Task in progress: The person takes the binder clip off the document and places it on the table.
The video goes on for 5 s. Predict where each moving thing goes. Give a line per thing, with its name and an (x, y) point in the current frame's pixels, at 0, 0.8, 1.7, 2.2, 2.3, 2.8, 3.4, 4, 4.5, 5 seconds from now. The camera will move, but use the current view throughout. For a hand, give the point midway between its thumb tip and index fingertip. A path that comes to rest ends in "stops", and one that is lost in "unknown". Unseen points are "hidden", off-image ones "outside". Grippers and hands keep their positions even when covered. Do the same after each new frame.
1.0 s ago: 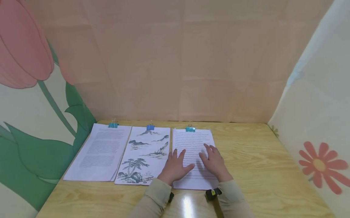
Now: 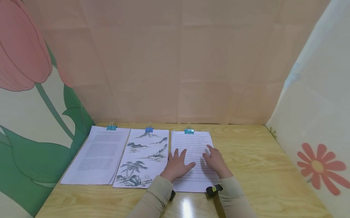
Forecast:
stack of white pages with widely spaced text: (194, 160) (195, 162) (197, 169) (199, 173) (199, 174) (200, 176) (201, 177) (201, 178) (201, 176) (201, 175)
teal binder clip: (189, 131) (191, 133) (191, 137) (192, 140) (192, 140) (193, 141) (196, 142) (196, 141) (197, 138) (198, 138)
left hand: (196, 156) (186, 148) (183, 145) (182, 143) (182, 143) (183, 142) stops
right hand: (213, 149) (224, 153) (226, 159) (226, 162) (226, 163) (228, 165) (216, 142) (203, 131) (201, 129) (203, 128)

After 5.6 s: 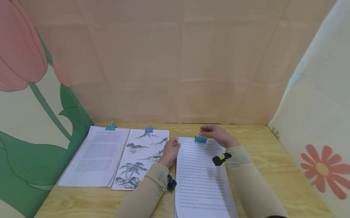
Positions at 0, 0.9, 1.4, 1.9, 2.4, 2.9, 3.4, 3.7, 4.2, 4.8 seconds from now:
stack of white pages with widely spaced text: (203, 176) (207, 176) (207, 175) (208, 175) (209, 174) (213, 174) (218, 175) (221, 174) stops
teal binder clip: (201, 139) (202, 139) (202, 137) (208, 130) (226, 138) (240, 147) (247, 152) (248, 154) (245, 156) (244, 157)
left hand: (187, 144) (188, 144) (188, 143) (188, 144) (189, 143) (193, 143) (197, 143) (200, 143) (201, 144) (199, 140)
right hand: (207, 131) (207, 131) (208, 131) (217, 125) (235, 130) (249, 138) (255, 143) (255, 145) (254, 148) (253, 147)

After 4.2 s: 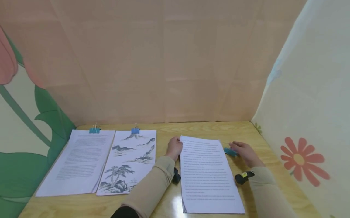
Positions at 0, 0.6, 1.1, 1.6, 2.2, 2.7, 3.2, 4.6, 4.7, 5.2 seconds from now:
left hand: (188, 142) (186, 139) (184, 137) (175, 134) (170, 135) (162, 135) (154, 137) (131, 144) stops
right hand: (238, 143) (238, 143) (239, 143) (234, 131) (200, 134) (184, 142) (176, 145) (164, 150) stops

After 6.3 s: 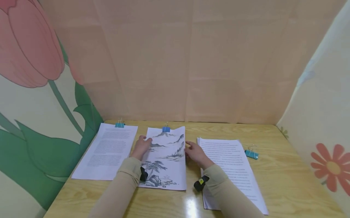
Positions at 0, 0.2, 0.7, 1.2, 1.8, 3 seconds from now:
paper stack with ink landscape drawing: (164, 157) (165, 157) (167, 159) (172, 160) (175, 161) (175, 162)
blue binder clip: (166, 129) (167, 129) (169, 131) (171, 132) (175, 131) (176, 133)
left hand: (154, 138) (154, 138) (156, 139) (160, 141) (163, 140) (164, 135)
right hand: (192, 146) (193, 146) (195, 144) (200, 145) (204, 148) (204, 151)

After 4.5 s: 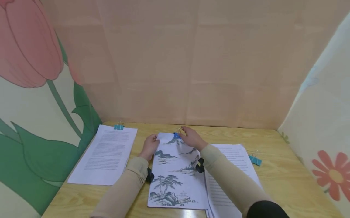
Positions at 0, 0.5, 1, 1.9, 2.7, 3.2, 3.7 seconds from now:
blue binder clip: hidden (178, 135) (179, 135) (179, 135) (179, 135) (180, 130) (185, 129)

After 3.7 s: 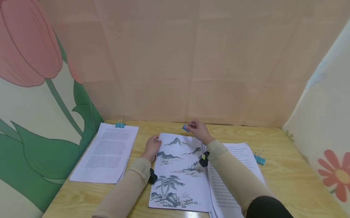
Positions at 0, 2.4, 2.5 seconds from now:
left hand: (168, 140) (159, 136) (158, 134)

